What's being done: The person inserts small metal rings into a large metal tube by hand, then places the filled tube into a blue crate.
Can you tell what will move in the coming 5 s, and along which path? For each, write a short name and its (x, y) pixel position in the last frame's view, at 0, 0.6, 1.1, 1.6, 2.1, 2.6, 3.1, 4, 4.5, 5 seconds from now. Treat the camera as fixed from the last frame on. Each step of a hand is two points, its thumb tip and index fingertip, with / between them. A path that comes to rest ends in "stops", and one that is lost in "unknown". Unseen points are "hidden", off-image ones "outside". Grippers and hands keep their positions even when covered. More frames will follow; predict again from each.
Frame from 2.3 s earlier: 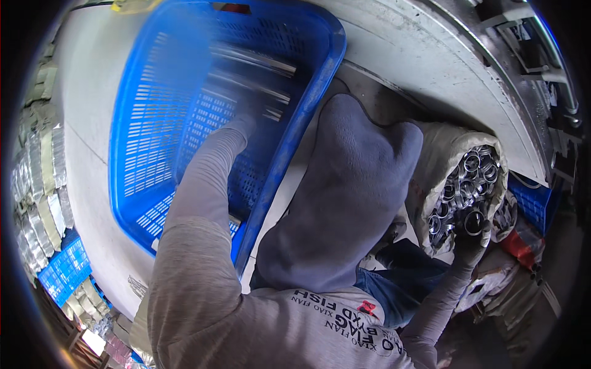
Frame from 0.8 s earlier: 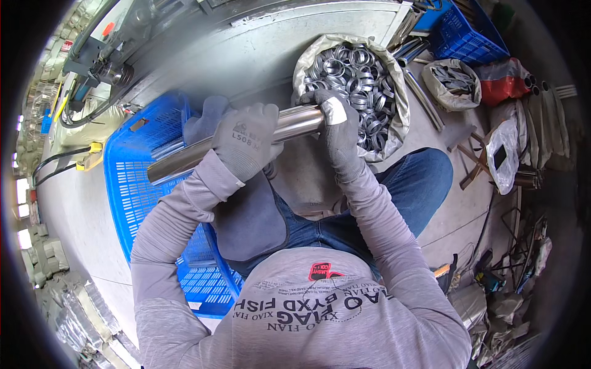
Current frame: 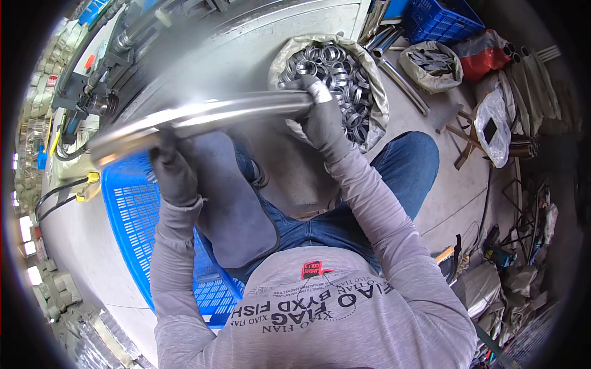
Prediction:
shiny steel tube: (199, 117) (221, 157) (221, 151) (231, 151) (232, 152) (226, 154) (192, 84) outside outside hidden
shiny steel tube: hidden hidden hidden hidden hidden hidden hidden hidden (190, 182) (216, 213)
small metal ring: (307, 103) (153, 215) (153, 211) (156, 204) (156, 201) (153, 206) (113, 149) hidden hidden hidden
small metal ring: hidden hidden (324, 95) (309, 104) (303, 107) (295, 111) (273, 32) outside hidden hidden
small metal ring: hidden hidden hidden hidden hidden hidden hidden (336, 87) (352, 91) hidden
left hand: (172, 130)/(173, 115) (243, 150)/(230, 135) (240, 152)/(230, 129) (249, 149)/(241, 127) (254, 150)/(241, 129) (248, 155)/(237, 129) (198, 91)/(191, 56) (199, 9)/outside (185, 180)/(184, 175) (220, 202)/(217, 201)
right hand: (305, 81)/(292, 86) (350, 123)/(359, 111) (336, 91)/(318, 75) (308, 91)/(291, 84) (298, 94)/(285, 91) (299, 87)/(287, 91) (340, 125)/(338, 119) (337, 86)/(334, 83) (347, 108)/(345, 87) (327, 79)/(320, 78)

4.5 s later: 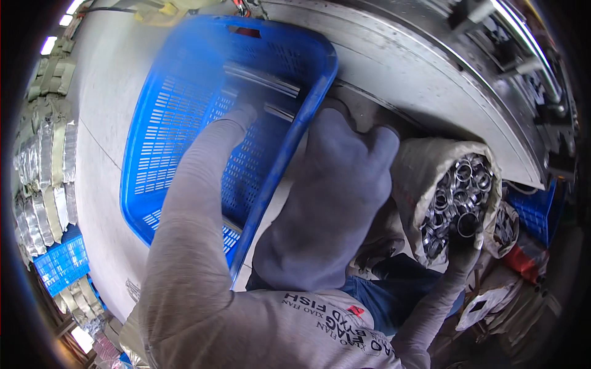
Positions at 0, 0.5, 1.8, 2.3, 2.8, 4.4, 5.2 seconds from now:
shiny steel tube: (257, 103) (252, 149) (387, 222) (377, 209) (501, 210) (399, 222) (415, 192)
small metal ring: (467, 224) hidden hidden hidden (459, 260) (287, 208) (271, 177)
small metal ring: hidden hidden hidden hidden hidden (460, 248) (482, 232)
left hand: (256, 100)/(258, 94) (267, 148)/(264, 142) (404, 230)/(421, 214) (400, 224)/(424, 209) (493, 223)/(518, 190) (395, 226)/(415, 207) (397, 210)/(441, 182)
right hand: (452, 228)/(467, 215) (473, 211)/(467, 194) (468, 245)/(459, 224) (459, 222)/(448, 211) (463, 199)/(459, 189) (476, 242)/(468, 225) (460, 217)/(459, 213)

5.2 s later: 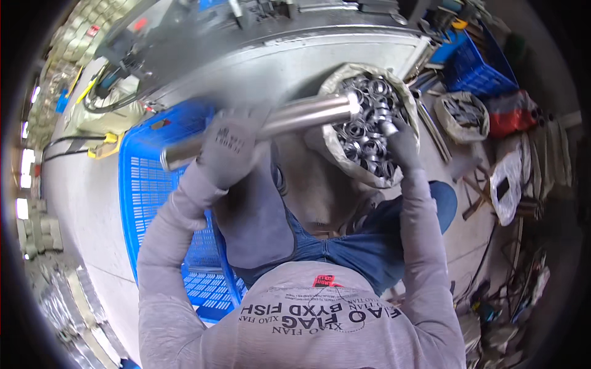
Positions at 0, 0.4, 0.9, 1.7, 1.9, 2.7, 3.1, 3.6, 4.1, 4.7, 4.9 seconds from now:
shiny steel tube: (259, 125) outside outside hidden hidden hidden hidden hidden hidden hidden hidden
shiny steel tube: hidden hidden hidden (223, 276) (227, 268) (243, 160) (265, 153) (268, 147) (264, 154) (292, 119) (259, 104)
small metal ring: (354, 104) outside outside hidden hidden hidden hidden hidden hidden hidden hidden
small metal ring: hidden hidden (389, 116) (399, 130) (404, 123) (342, 126) (342, 128) (352, 133) (367, 132) (383, 131) (361, 128)
left hand: (262, 144)/(269, 105) outside outside (238, 266)/(237, 262) (248, 265)/(246, 260) (265, 161)/(261, 138) (296, 154)/(290, 138) (298, 150)/(293, 132) (296, 157)/(294, 137) (273, 140)/(281, 127) (221, 99)/(223, 82)
right hand: (381, 127)/(382, 127) (389, 117)/(392, 113) (391, 116)/(397, 109) (402, 146)/(396, 123) (401, 142)/(400, 113) (360, 114)/(344, 113) (351, 123)/(339, 115) (345, 126)/(338, 112) (353, 124)/(337, 119) (378, 123)/(379, 108) (375, 122)/(372, 108)

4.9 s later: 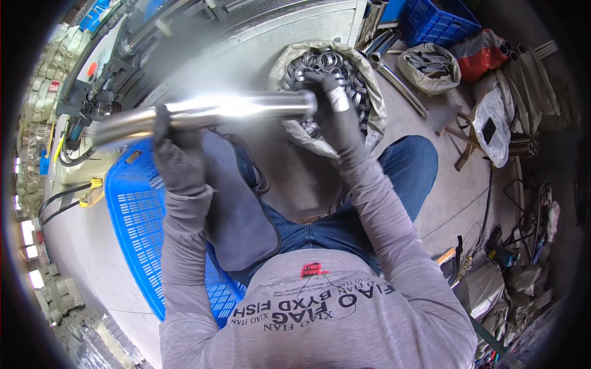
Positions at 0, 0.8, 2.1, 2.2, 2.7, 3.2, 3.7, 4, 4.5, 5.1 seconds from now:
shiny steel tube: (203, 111) (231, 151) (238, 150) (237, 152) (235, 154) (227, 139) (201, 123) (206, 119) (203, 127) (190, 41)
small metal ring: (309, 104) (155, 199) (159, 192) (159, 193) (160, 193) (149, 186) (137, 178) (143, 172) (138, 174) (114, 106)
small metal ring: hidden (322, 103) (317, 114) (316, 114) (313, 117) (296, 93) (259, 82) (269, 78) (271, 90) outside
left hand: (168, 118)/(167, 101) (249, 153)/(239, 128) (258, 151)/(249, 130) (257, 153)/(249, 131) (258, 158)/(250, 135) (230, 158)/(226, 123) (197, 143)/(192, 109) (204, 134)/(200, 104) (207, 139)/(203, 109) (195, 51)/(190, 24)
right hand: (325, 94)/(320, 82) (327, 101)/(322, 89) (303, 107)/(298, 94) (315, 99)/(298, 97) (310, 102)/(301, 100) (325, 79)/(325, 79) (329, 80)/(348, 61) (322, 96)/(329, 72) (320, 93)/(325, 81) (343, 106)/(343, 95)

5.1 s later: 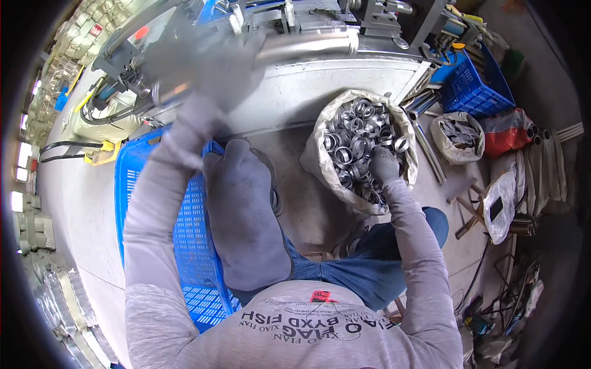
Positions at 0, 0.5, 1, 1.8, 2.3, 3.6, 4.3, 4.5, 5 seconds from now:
shiny steel tube: (254, 54) (255, 3) outside hidden hidden hidden hidden hidden hidden
shiny steel tube: hidden hidden hidden (203, 211) (181, 200) (257, 184) (268, 169) (277, 130) (212, 92)
small metal ring: (353, 41) outside hidden hidden hidden hidden hidden hidden hidden
small metal ring: hidden (364, 141) (378, 151) (359, 146) (337, 159) (338, 173) (358, 161) (363, 158) (291, 180)
left hand: (258, 67)/(262, 36) (263, 16)/outside (188, 146)/(187, 139) (224, 189)/(219, 186) (194, 188)/(184, 178) (295, 185)/(289, 168) (303, 190)/(303, 161) (265, 163)/(265, 145) (233, 98)/(223, 75)
right hand: (372, 157)/(374, 147) (369, 147)/(372, 144) (379, 146)/(377, 133) (355, 151)/(355, 134) (347, 142)/(326, 146) (343, 157)/(323, 154) (351, 149)/(340, 148) (370, 143)/(358, 139) (345, 140)/(350, 128)

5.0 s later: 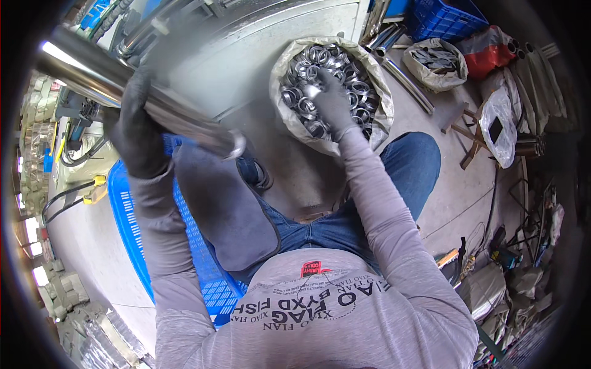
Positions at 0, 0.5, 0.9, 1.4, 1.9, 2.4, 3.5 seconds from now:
shiny steel tube: (139, 97) (226, 148) (228, 151) (230, 148) (230, 151) (227, 153) outside
small metal ring: (236, 146) (159, 208) (159, 207) (159, 204) (159, 203) (158, 203) hidden
small metal ring: hidden (312, 94) (313, 83) (306, 101) (307, 103) (301, 108) hidden
left hand: (155, 93)/(144, 79) (234, 154)/(225, 132) (239, 155)/(230, 134) (239, 153)/(230, 132) (240, 155)/(232, 136) (240, 158)/(232, 135) (181, 5)/outside
right hand: (297, 92)/(301, 79) (317, 104)/(313, 85) (319, 77)/(308, 63) (310, 88)/(296, 82) (284, 111)/(289, 88) (298, 92)/(286, 91) (328, 95)/(333, 78)

